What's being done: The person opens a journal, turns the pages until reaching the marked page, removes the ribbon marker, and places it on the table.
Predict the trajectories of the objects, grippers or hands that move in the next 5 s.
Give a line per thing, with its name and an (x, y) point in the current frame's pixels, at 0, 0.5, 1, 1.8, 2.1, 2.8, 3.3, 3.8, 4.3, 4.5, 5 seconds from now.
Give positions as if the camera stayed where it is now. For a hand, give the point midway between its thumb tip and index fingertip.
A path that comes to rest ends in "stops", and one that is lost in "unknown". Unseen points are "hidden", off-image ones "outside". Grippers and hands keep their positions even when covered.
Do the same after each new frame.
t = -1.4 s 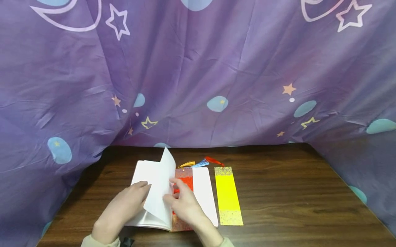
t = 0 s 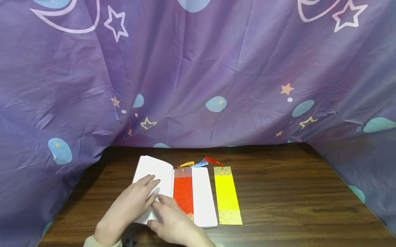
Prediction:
red bookmark with orange tassel: (184, 197) (184, 197) (184, 197) (184, 197) (179, 199) (178, 198) (187, 191) (203, 179) (226, 171) (238, 170) (251, 185)
left hand: (164, 185) (164, 193) (163, 193) unknown
right hand: (156, 209) (159, 204) (182, 180) (197, 180) (195, 183) (192, 190) (201, 183) (218, 171) (241, 165) (252, 164) (263, 178)

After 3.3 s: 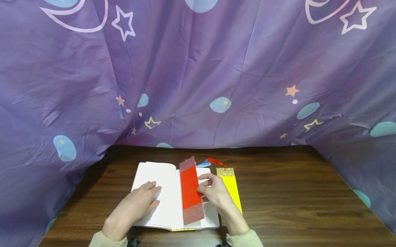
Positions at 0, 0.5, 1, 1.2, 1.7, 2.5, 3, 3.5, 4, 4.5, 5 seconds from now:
red bookmark with orange tassel: (191, 191) (207, 179) (231, 171) (243, 171) (255, 187) (251, 195) stops
right hand: (204, 183) (221, 172) (244, 166) (255, 166) (266, 180) (262, 189) (260, 191) (256, 189) (239, 179) (215, 188) (204, 210)

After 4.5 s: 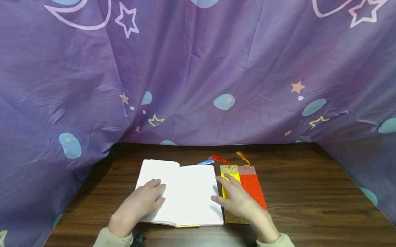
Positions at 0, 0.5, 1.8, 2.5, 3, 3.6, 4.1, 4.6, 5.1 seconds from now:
left hand: (172, 190) (171, 190) (171, 190) (169, 188) (158, 175) (174, 182) (173, 194) stops
right hand: (219, 185) (208, 207) (209, 178) (181, 185) (172, 193) (167, 200) (171, 219) (199, 216) (208, 212)

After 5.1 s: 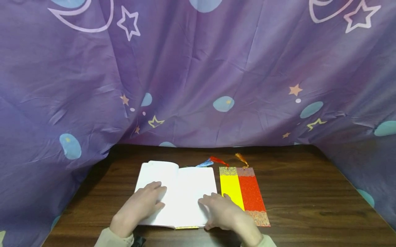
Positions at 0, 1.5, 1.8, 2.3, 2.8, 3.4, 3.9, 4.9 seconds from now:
left hand: (171, 195) (172, 192) (166, 189) (161, 180) (163, 174) (172, 189) stops
right hand: (207, 213) (196, 174) (180, 185) (170, 197) (167, 203) (166, 215) (184, 213) (208, 211)

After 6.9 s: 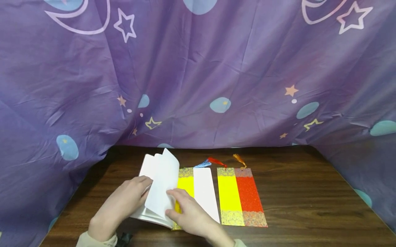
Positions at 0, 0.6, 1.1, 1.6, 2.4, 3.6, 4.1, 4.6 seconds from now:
yellow bookmark with green tassel: (186, 188) (186, 188) (186, 188) (186, 188) (186, 188) (197, 183) (228, 165) (266, 159)
left hand: (159, 187) (163, 179) (172, 191) (172, 194) stops
right hand: (173, 198) (166, 211) (164, 217) (183, 192) (198, 185) (208, 176) (239, 159) (273, 153)

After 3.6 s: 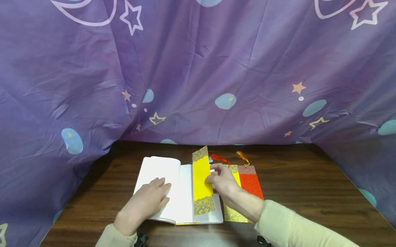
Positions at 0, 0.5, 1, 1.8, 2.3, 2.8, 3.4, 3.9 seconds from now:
yellow bookmark with green tassel: (202, 180) (234, 163) (272, 157) (276, 188) (275, 192) (276, 194) (275, 195) (274, 191)
right hand: (212, 173) (244, 156) (278, 151) (283, 182) (284, 185) (282, 188) (274, 183) (242, 175)

